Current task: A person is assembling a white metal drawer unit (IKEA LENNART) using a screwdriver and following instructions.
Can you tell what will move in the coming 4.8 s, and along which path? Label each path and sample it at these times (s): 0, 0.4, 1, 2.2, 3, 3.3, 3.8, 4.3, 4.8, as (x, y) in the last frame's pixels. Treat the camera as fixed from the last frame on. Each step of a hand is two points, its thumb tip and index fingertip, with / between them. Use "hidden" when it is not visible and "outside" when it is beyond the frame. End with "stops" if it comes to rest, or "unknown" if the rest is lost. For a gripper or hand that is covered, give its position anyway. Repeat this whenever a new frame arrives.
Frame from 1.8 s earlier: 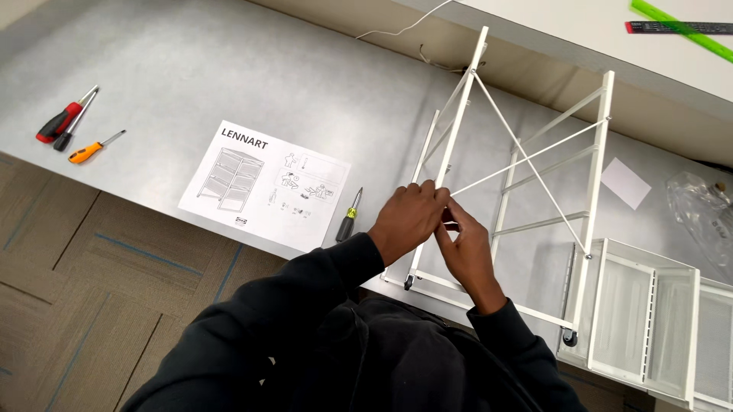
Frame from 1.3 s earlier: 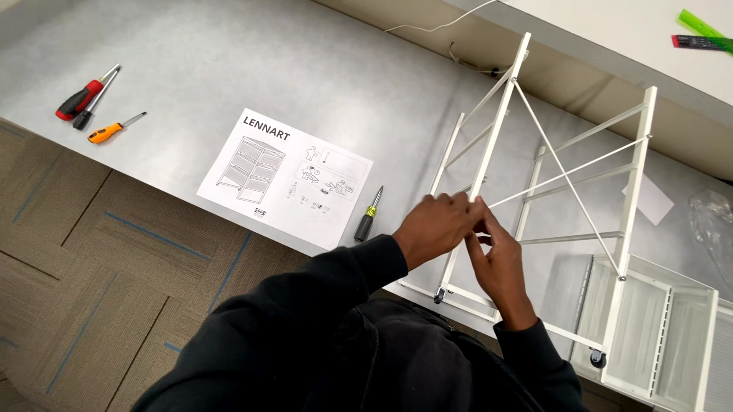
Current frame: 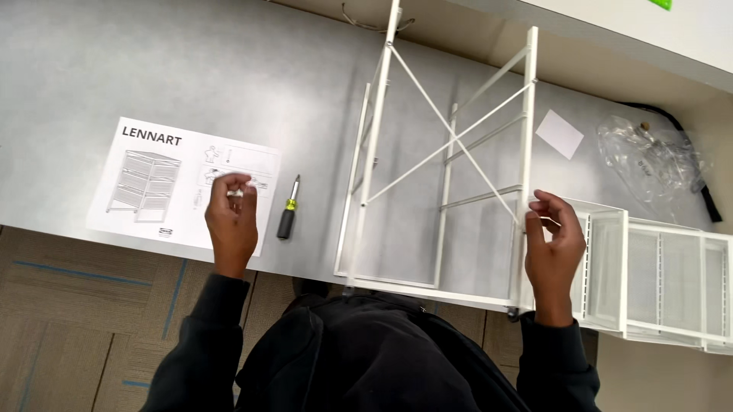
white metal drawer unit frame: (441, 172) (428, 167) (406, 160) (401, 167) (417, 169) (422, 167) (441, 173) stops
white X-shaped cross brace: (455, 137) (434, 134) (413, 129) (411, 126) (418, 130) (433, 134) (457, 145) (450, 150) (457, 145)
black caster wheel: (347, 293) hidden hidden (286, 280) (306, 287) (313, 290) (347, 301) (349, 298) (342, 298)
black caster wheel: (513, 312) (506, 311) (486, 308) (480, 308) (492, 311) (505, 313) (515, 316) (515, 318) hidden
left hand: (248, 188)/(246, 180) (500, 240)/(502, 227) (487, 233)/(492, 223) (480, 230)/(470, 232) (338, 182)/(341, 193) (235, 221)/(242, 231) (239, 197)/(235, 211) (384, 55)/(370, 63) (381, 54)/(377, 64)
right hand: (526, 214)/(533, 194) (499, 233)/(501, 211) (480, 239)/(482, 209) (480, 241)/(483, 205) (492, 245)/(495, 212) (498, 238)/(503, 215) (516, 227)/(524, 208) (411, 80)/(421, 44) (386, 85)/(404, 52)

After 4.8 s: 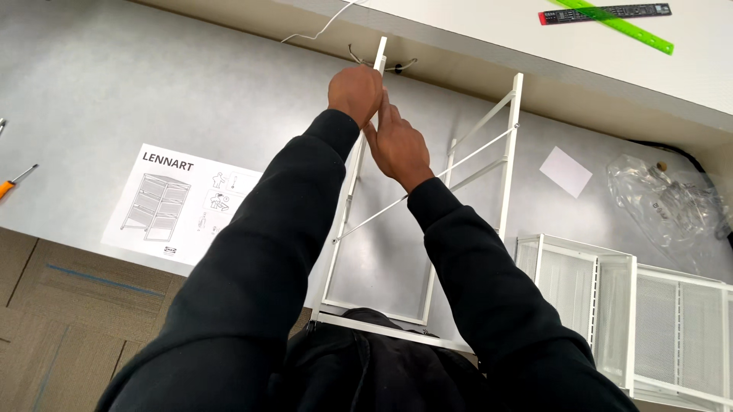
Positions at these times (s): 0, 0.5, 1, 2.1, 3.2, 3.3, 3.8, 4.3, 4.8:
right hand: (362, 121)/(383, 90) (361, 123)/(375, 103) (361, 122)/(376, 96) (362, 123)/(378, 106) (366, 125)/(382, 113) (367, 125)/(382, 113) (367, 127)/(380, 100) (368, 128)/(381, 105) (364, 137)/(380, 107)

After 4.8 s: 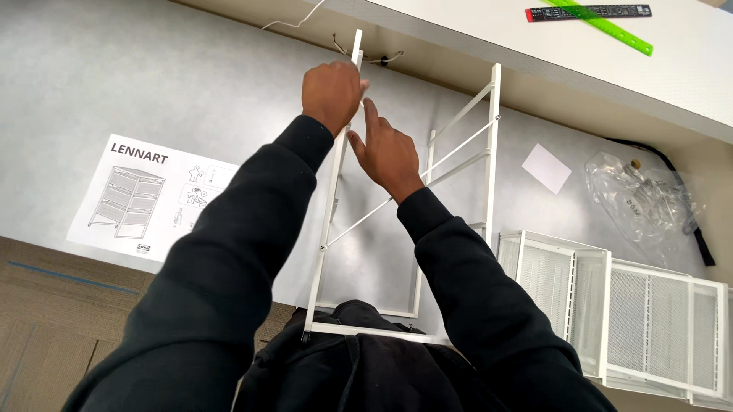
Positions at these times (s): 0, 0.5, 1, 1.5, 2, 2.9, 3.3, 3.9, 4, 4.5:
white X-shaped cross brace: (421, 176) (419, 177) (421, 177) (403, 199) (429, 177) (416, 180) (425, 204) (431, 212) (429, 213) (426, 208)
black caster wheel: hidden hidden hidden hidden hidden (477, 350) (463, 348) (459, 345) stops
left hand: (361, 80)/(345, 82) (344, 83)/(342, 92) (345, 73)/(341, 90) (257, 204)/(256, 212) (213, 235)/(211, 237) (479, 115)/(469, 118) (472, 113)/(472, 116) (472, 107)/(470, 114) (467, 107)/(467, 117) (472, 105)/(471, 109)
right hand: (350, 133)/(367, 102) (353, 139)/(366, 103) (354, 141)/(363, 107) (365, 120)/(365, 107) (433, 149)/(438, 119) (469, 144)/(486, 114) (464, 151)/(471, 136) (465, 151)/(468, 148) stops

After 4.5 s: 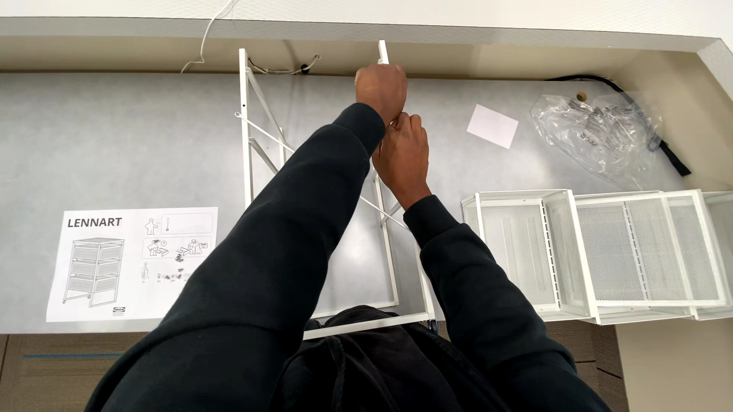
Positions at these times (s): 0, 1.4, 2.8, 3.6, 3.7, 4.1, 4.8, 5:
white metal drawer unit frame: (344, 200) (345, 199) (358, 193) (348, 185) (340, 188) (319, 197) (328, 199) (339, 195)
white X-shaped cross brace: (364, 200) (361, 195) (370, 167) (355, 191) (389, 182) (631, 231) (558, 264) (552, 260)
black caster wheel: (252, 356) (252, 356) (252, 356) (255, 356) (252, 357) (249, 361) (278, 365) (292, 361)
black caster wheel: (432, 325) (436, 326) (463, 319) (443, 324) (441, 325) (431, 327) (453, 313) (463, 306)
left hand: (390, 87)/(392, 92) (388, 89)/(393, 92) (190, 283)/(189, 277) (259, 242)/(263, 230) (257, 244)/(258, 231) (253, 253)/(256, 241) (264, 258)/(264, 246) (276, 254)/(276, 242)
right hand: (380, 132)/(385, 132) (385, 135)/(386, 132) (401, 133)/(397, 106) (357, 189)/(351, 182) (389, 182)/(384, 173) (629, 225)/(621, 221) (556, 269)/(557, 254) (546, 247)/(556, 234)

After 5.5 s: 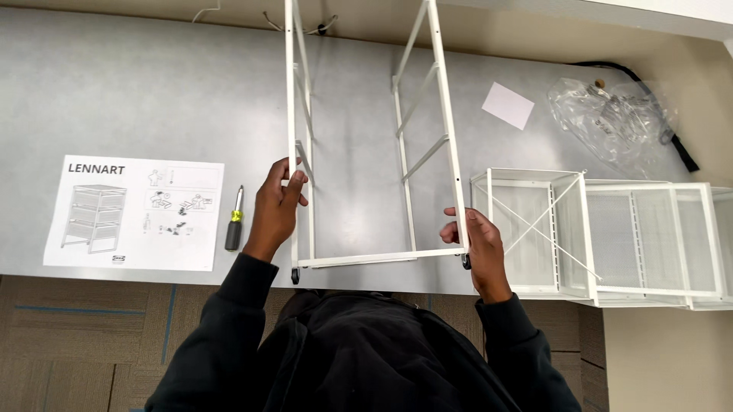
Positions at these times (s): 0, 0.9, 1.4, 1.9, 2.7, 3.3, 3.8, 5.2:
white metal drawer unit frame: (372, 137) (367, 133) (356, 146) (350, 153) (350, 140) (355, 142) (380, 133) (371, 136)
black caster wheel: (295, 276) (278, 247) (263, 235) (295, 296) hidden hidden hidden (77, 227)
black caster wheel: (466, 262) (433, 258) (427, 254) (415, 258) (425, 236) (320, 299) (170, 271) (105, 209)
left hand: (297, 171)/(298, 161) (272, 218)/(286, 236) (262, 223)/(278, 244) (292, 282)/(304, 293) (428, 219)/(435, 246) (333, 277)/(331, 289) (179, 259)/(186, 268) (256, 195)/(281, 203)
right hand: (471, 211)/(448, 208) (340, 240)/(346, 210) (293, 214)/(294, 178) (276, 219)/(276, 173) (426, 148)/(419, 172) (427, 136)/(426, 162) (450, 150)/(442, 175) (444, 169)/(429, 182)

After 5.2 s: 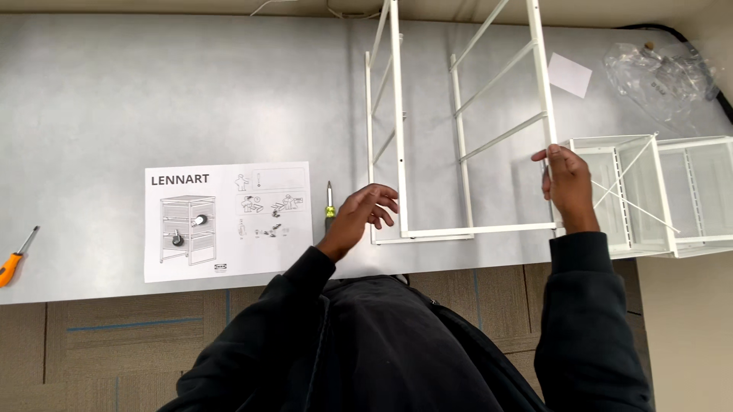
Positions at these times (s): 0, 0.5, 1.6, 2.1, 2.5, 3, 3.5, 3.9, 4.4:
white metal drawer unit frame: (464, 120) (460, 123) (448, 142) (454, 149) (462, 151) (462, 142) (460, 139) (460, 137) (463, 128)
black and yellow screwdriver: (330, 211) (330, 211) (328, 211) (319, 216) (356, 285) (360, 299) (369, 298) (371, 294) (371, 287)
left hand: (373, 189)/(391, 194) (386, 195)/(398, 202) (335, 231)/(323, 235) (321, 235)/(320, 242) (353, 312)/(351, 304) (361, 334)/(347, 320) (368, 331)/(354, 319) (374, 328)/(354, 315) (369, 309)/(360, 306)
right hand: (554, 145)/(534, 159) (544, 145)/(525, 160) (538, 173)/(521, 171) (491, 244)/(494, 245) (421, 251)/(381, 231) (416, 212)/(357, 213) (405, 208)/(354, 213) (398, 208)/(353, 212) (389, 198)/(349, 200)

